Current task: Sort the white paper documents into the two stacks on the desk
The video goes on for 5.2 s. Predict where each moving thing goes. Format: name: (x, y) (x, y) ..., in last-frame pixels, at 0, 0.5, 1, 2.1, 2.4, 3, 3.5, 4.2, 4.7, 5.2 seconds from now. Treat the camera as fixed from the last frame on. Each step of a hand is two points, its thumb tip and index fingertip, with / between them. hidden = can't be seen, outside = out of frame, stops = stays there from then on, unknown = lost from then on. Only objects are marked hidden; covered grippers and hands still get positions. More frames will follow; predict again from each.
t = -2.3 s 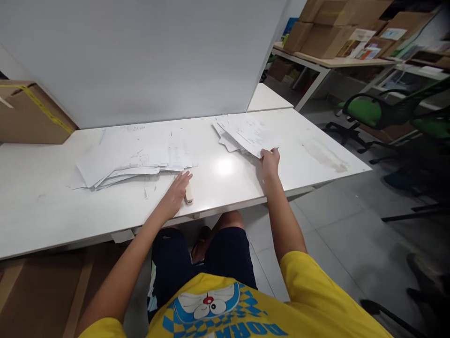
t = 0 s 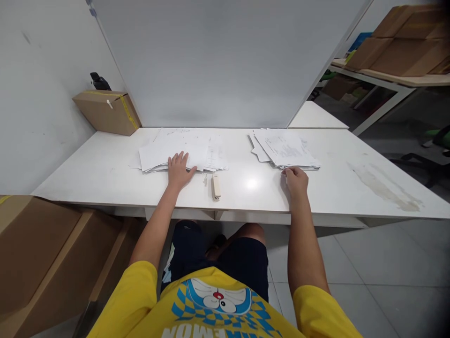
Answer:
blank white sheet: (171, 152) (172, 152) (178, 156) (184, 172) (158, 185) (160, 195) (124, 197) (127, 209) (153, 205) (160, 200)
white sheet with printed table: hidden hidden hidden (193, 201) (184, 202) (181, 206) (180, 200) (181, 201) (245, 148) (182, 208)
left hand: (195, 167)/(188, 154) (193, 165)/(191, 157) (188, 161)/(190, 158) (167, 186)/(171, 177) (146, 201)/(141, 194) (138, 210)/(134, 208) (113, 225)/(108, 226) (109, 235)/(108, 237) (126, 225)/(123, 221) unknown
right hand: (287, 172)/(283, 172) (287, 172)/(284, 172) (289, 169)/(283, 169) (222, 184)/(222, 175) (208, 196)/(205, 190) (197, 216)/(200, 217) (205, 217)/(208, 222) (202, 216)/(203, 215) (229, 196)/(223, 176) (201, 217)/(200, 208)

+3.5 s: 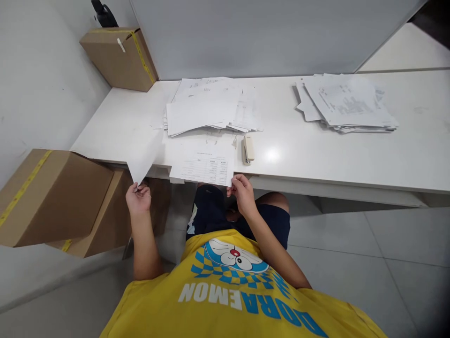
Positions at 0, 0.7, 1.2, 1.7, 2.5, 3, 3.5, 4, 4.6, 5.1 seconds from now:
blank white sheet: (144, 157) (148, 169) (173, 167) (180, 161) (194, 151) (192, 140) hidden hidden hidden hidden
white sheet with printed table: (203, 160) (205, 161) (327, 70) (207, 167) (195, 154) (192, 143) (276, 176) (284, 174) (289, 172) (327, 161)
left hand: (139, 181)/(135, 182) (137, 190)/(136, 191) (151, 182)/(148, 178) unknown
right hand: (231, 177)/(233, 183) (229, 176)/(228, 176) (280, 148)/(271, 124) (228, 177)/(226, 169) (219, 161)/(226, 141) (214, 146)/(215, 136) (300, 184)/(293, 181) (308, 181)/(306, 180) (313, 179)/(308, 176) (354, 174)/(354, 170)

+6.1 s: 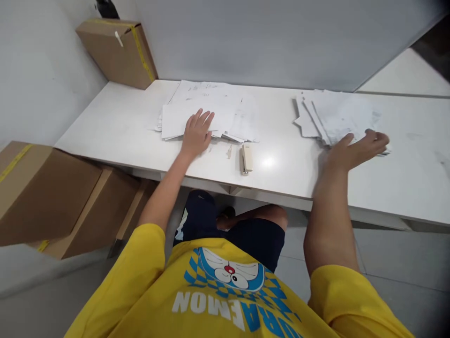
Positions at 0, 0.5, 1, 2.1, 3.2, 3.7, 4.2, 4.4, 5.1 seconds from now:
white sheet with printed table: (345, 116) (344, 118) (361, 115) stops
white printed form sheets: (193, 119) (182, 103) (260, 148) (339, 161) (271, 199) (279, 197) (286, 199) (287, 200) (285, 195)
left hand: (215, 133)/(215, 122) (171, 126)/(176, 121) (208, 150)/(207, 138) (299, 159)/(287, 139) (244, 189)/(234, 165) (242, 180)/(243, 164) (242, 178)/(242, 165) (244, 178)/(241, 161) (243, 169)/(253, 156)
right hand: (347, 142)/(365, 132) (344, 142)/(345, 136) unknown

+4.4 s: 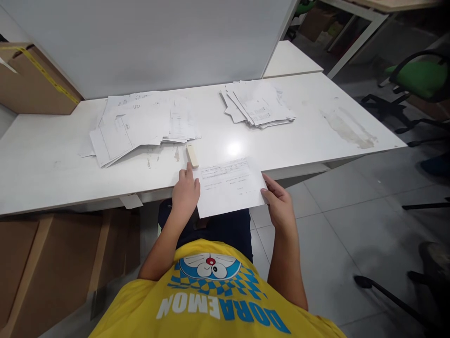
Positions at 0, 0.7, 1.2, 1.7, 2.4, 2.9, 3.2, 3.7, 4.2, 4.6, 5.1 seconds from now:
white printed form sheets: (230, 187) (229, 183) (227, 181) (275, 135) (259, 92) (255, 106) stops
white sheets with outline diagram: (128, 133) (128, 133) (128, 133) (128, 133) (128, 133) (128, 133) (123, 135) (106, 120) (198, 172) (220, 153) (259, 158)
left hand: (196, 179)/(189, 164) (189, 172)/(195, 157) (187, 172)/(202, 163) (187, 171)/(197, 155) (185, 175)/(196, 158) (156, 158)/(159, 136) (123, 154)/(130, 142) (104, 156)/(99, 144) (208, 199)/(217, 194) (196, 189)/(202, 176) (226, 164)/(211, 146)
right hand: (262, 188)/(262, 174) (259, 184)/(259, 171) (257, 182)/(257, 170) (299, 144)/(311, 134) (281, 113)/(294, 101) (253, 127)/(261, 121) (257, 123)/(267, 116) (255, 120)/(256, 114) (233, 175)/(223, 169) (239, 162)/(239, 157) (273, 161)/(283, 154)

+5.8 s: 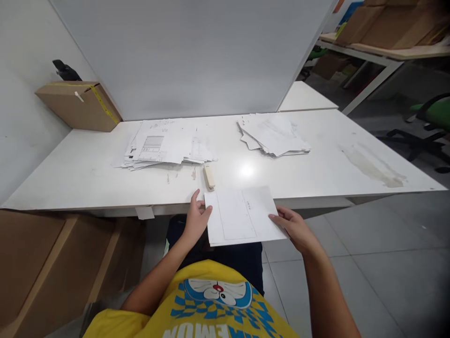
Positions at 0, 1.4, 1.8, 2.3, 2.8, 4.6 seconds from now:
white sheets with outline diagram: (243, 215) (240, 199) (240, 199) (241, 198) (242, 197) (270, 134)
left hand: (210, 206)/(200, 190) (219, 227)/(214, 201) (209, 189)/(217, 176) (212, 181)/(221, 173) (212, 180)/(221, 172) (213, 186)/(214, 181)
right hand: (268, 213)/(265, 208) (266, 198)/(267, 190) (265, 198)/(266, 190) (267, 199)/(269, 189) (269, 199)/(271, 188) (282, 151)/(298, 145)

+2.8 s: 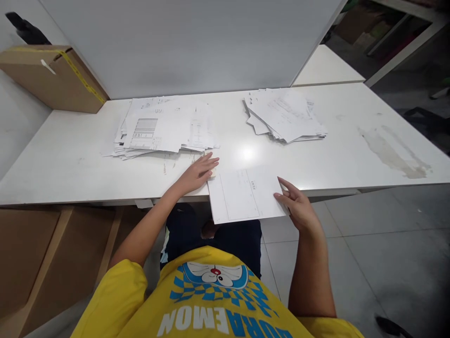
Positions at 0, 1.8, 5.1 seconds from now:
cream stapler: (208, 164) (207, 177) (204, 177)
white sheets with outline diagram: (246, 193) (282, 117) (286, 119)
white sheets with shaded chart: (151, 130) (151, 130) (182, 144)
left hand: (212, 172)/(222, 163) (213, 179)/(214, 172) (178, 165)/(187, 151)
right hand: (274, 192)/(276, 178) (291, 136)/(311, 129) unknown

